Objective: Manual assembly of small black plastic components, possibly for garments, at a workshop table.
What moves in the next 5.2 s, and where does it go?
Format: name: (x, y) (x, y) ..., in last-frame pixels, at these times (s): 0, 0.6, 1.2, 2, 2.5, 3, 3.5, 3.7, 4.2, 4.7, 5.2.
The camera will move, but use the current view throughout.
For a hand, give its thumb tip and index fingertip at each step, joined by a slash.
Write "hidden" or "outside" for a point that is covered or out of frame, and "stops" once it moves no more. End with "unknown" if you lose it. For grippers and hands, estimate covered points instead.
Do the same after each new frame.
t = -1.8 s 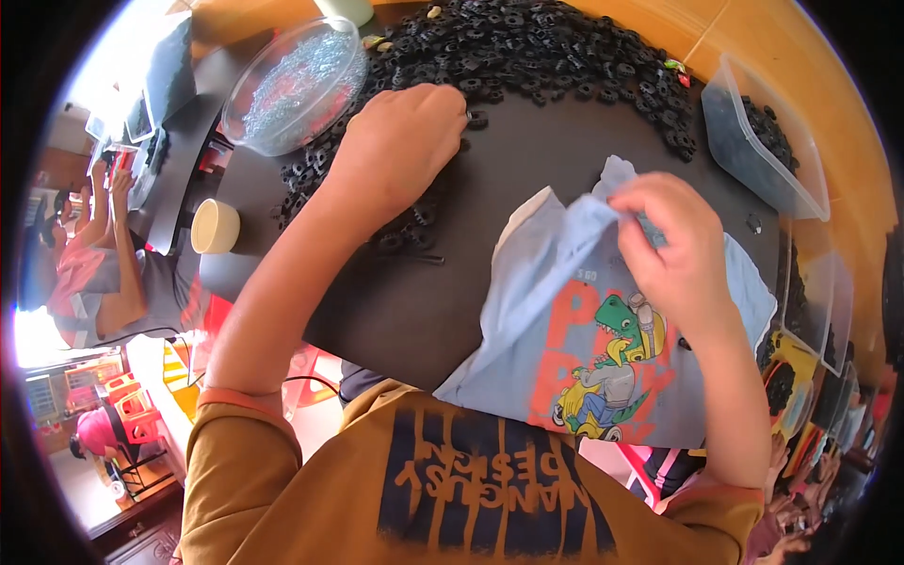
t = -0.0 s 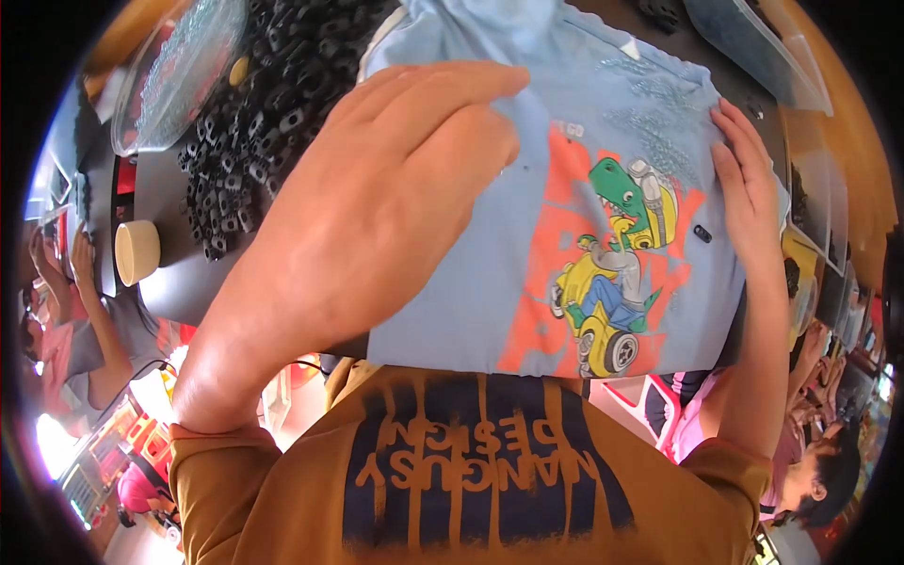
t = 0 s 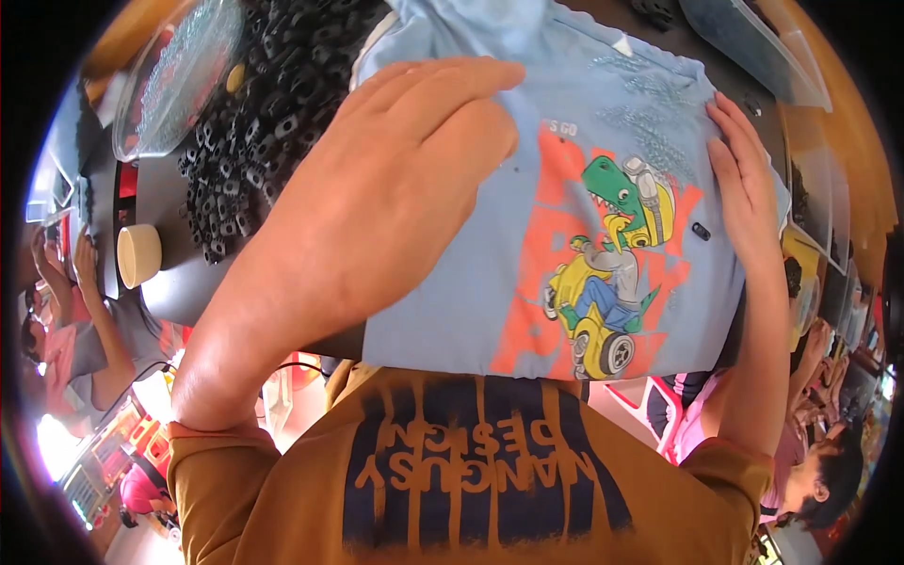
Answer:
light blue dinosaur T-shirt: (599, 202) (599, 179) (575, 180) stops
black plastic cord-lock housing: hidden hidden hidden (340, 158) (482, 205) (552, 123) (552, 164) (546, 174) (616, 134) (559, 158) (541, 173)
small metal spring: hidden hidden hidden hidden (440, 209) (540, 123) (540, 157) (535, 167) (549, 161) (560, 156) (538, 170)
left hand: (450, 151)/(483, 143) (476, 112)/(494, 100) (501, 329)/(519, 303) (460, 337)/(470, 323) (391, 177)/(440, 146) (506, 99)/(528, 47) (500, 140)/(527, 81) (500, 159)/(535, 98) (473, 170)/(477, 136) (320, 191)/(312, 166) (318, 169)/(324, 150)
right hand: (719, 144)/(714, 113) (725, 120)/(719, 88) (497, 164)/(489, 142) (361, 163)/(356, 156) (526, 184)/(478, 162) (591, 131)/(532, 87) (543, 201)/(542, 144) (548, 208)/(540, 157) (586, 175)/(582, 128) (548, 189)/(537, 137) (539, 209)/(520, 161)

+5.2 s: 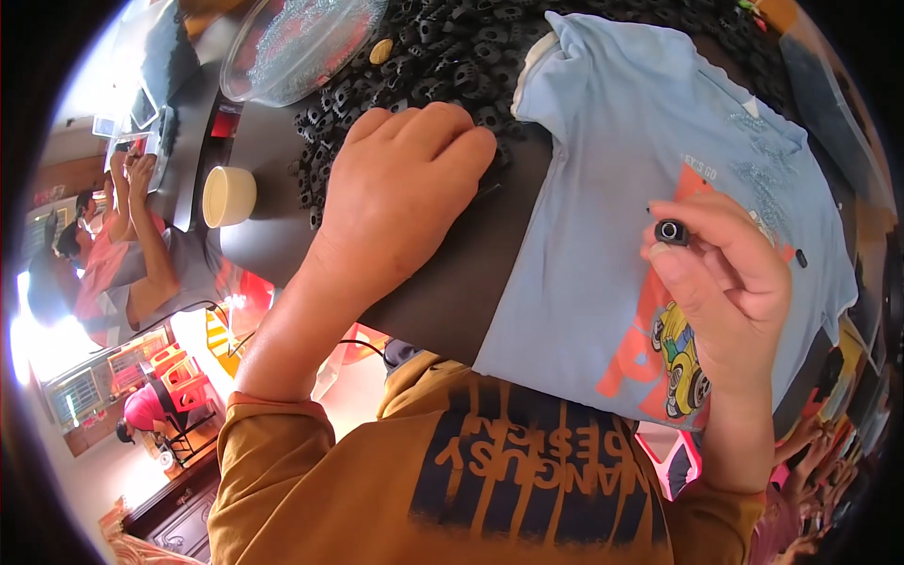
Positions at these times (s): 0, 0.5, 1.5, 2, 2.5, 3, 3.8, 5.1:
black plastic cord-lock housing: (671, 233) (678, 223) (662, 228) (656, 238) (689, 223) (675, 224) (688, 227) (676, 150)
black plastic cord-lock plunger: hidden (678, 205) (642, 209) (646, 236) (675, 207) (665, 214) (682, 219) (674, 137)
left hand: (460, 167)/(474, 150) (666, 210)/(679, 170) (622, 211)/(641, 191) (604, 220)/(642, 215) (660, 209)/(672, 198) (633, 215)/(645, 206) (636, 216)/(671, 197) (641, 167)/(693, 114)
right hand: (662, 264)/(656, 217) (670, 258)/(667, 203) (652, 262)/(663, 224) (647, 261)/(664, 237) (683, 251)/(685, 212) (675, 255)/(674, 224) (681, 262)/(688, 226) (698, 190)/(658, 176)

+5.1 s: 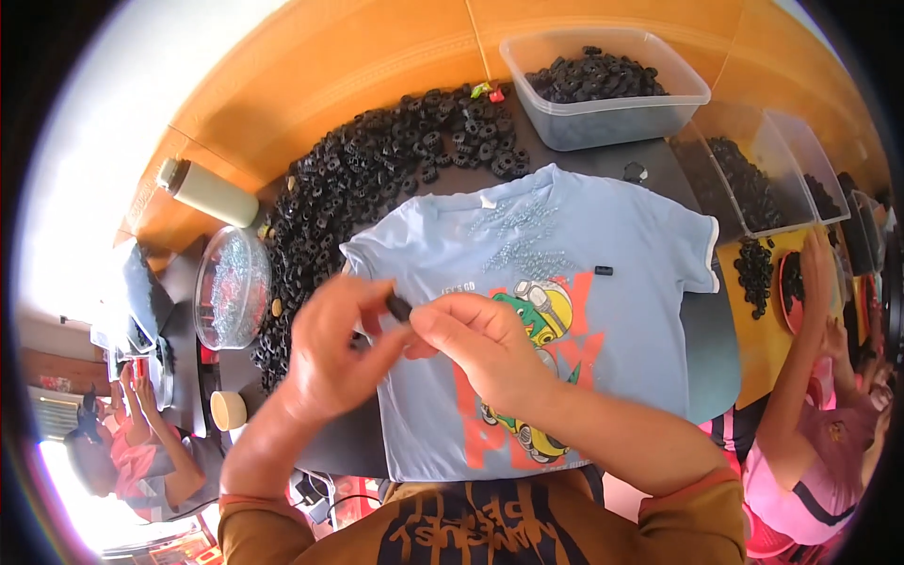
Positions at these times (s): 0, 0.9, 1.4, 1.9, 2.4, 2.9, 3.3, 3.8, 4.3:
black plastic cord-lock housing: hidden hidden hidden hidden (396, 359) (378, 421) (381, 412) (417, 346) (422, 374)
small metal spring: hidden hidden hidden hidden hidden hidden (484, 264) (412, 309) (401, 375)
left hand: (402, 324)/(395, 282) (447, 288)/(457, 273) (367, 394)/(363, 373) (326, 339)/(321, 323) (396, 377)/(380, 346) (472, 280)/(471, 267) (481, 276)/(473, 265) (395, 315)/(409, 292) (391, 389)/(387, 373)
right hand: (420, 322)/(404, 327) (399, 440)/(407, 433) (429, 422)/(416, 409) (434, 400)/(419, 394) (414, 378)/(398, 355) (404, 426)/(389, 408) (401, 417)/(392, 404) (421, 368)/(411, 339) (437, 395)/(414, 371)

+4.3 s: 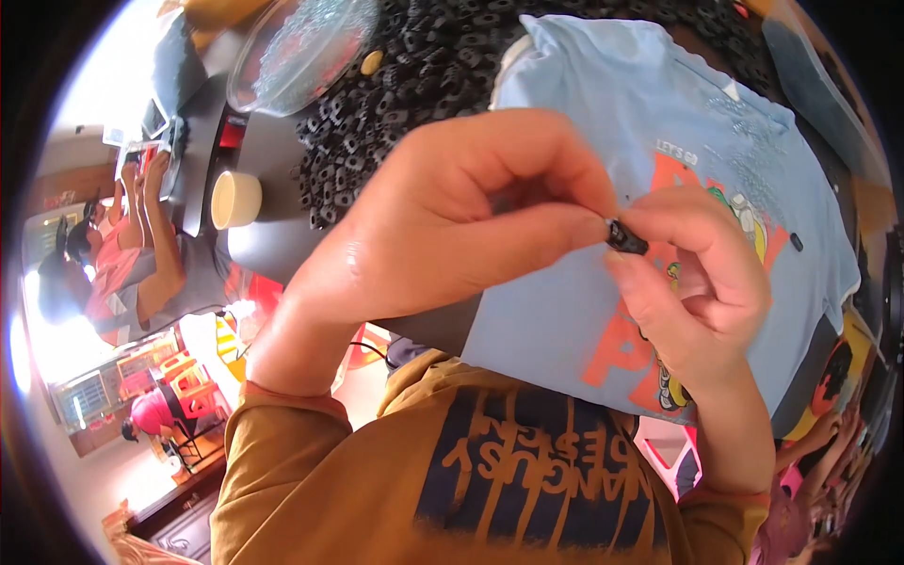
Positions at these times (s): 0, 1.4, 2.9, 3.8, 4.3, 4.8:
black plastic cord-lock housing: (627, 239) (622, 254) (624, 233) (605, 245) (616, 224) (618, 228)
small metal spring: (612, 226) (617, 252) hidden hidden hidden hidden
black plastic cord-lock plunger: hidden hidden (593, 219) (594, 231) (608, 215) (620, 214)
left hand: (576, 239)/(590, 212) (457, 145)/(450, 139) (563, 217)/(580, 197) (576, 237)/(581, 223) (571, 219)/(585, 201) (601, 242)/(634, 185)
right hand: (624, 277)/(630, 230) (616, 281)/(618, 238) (626, 270)/(622, 222) (605, 280)/(606, 245) (609, 256)/(607, 228) (630, 241)/(616, 221)

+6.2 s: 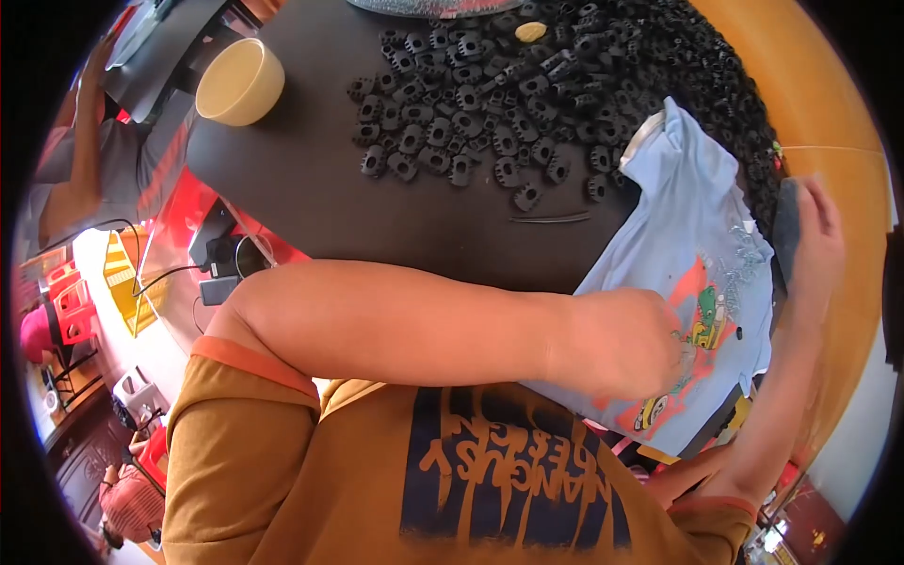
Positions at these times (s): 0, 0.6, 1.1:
black plastic cord-lock housing: hidden (602, 182) (778, 311)
left hand: (630, 374)/(638, 362) (613, 399)/(617, 386) (624, 327)/(659, 327)
right hand: (806, 197)/(809, 187) (615, 201)/(619, 172) (787, 322)/(771, 293)

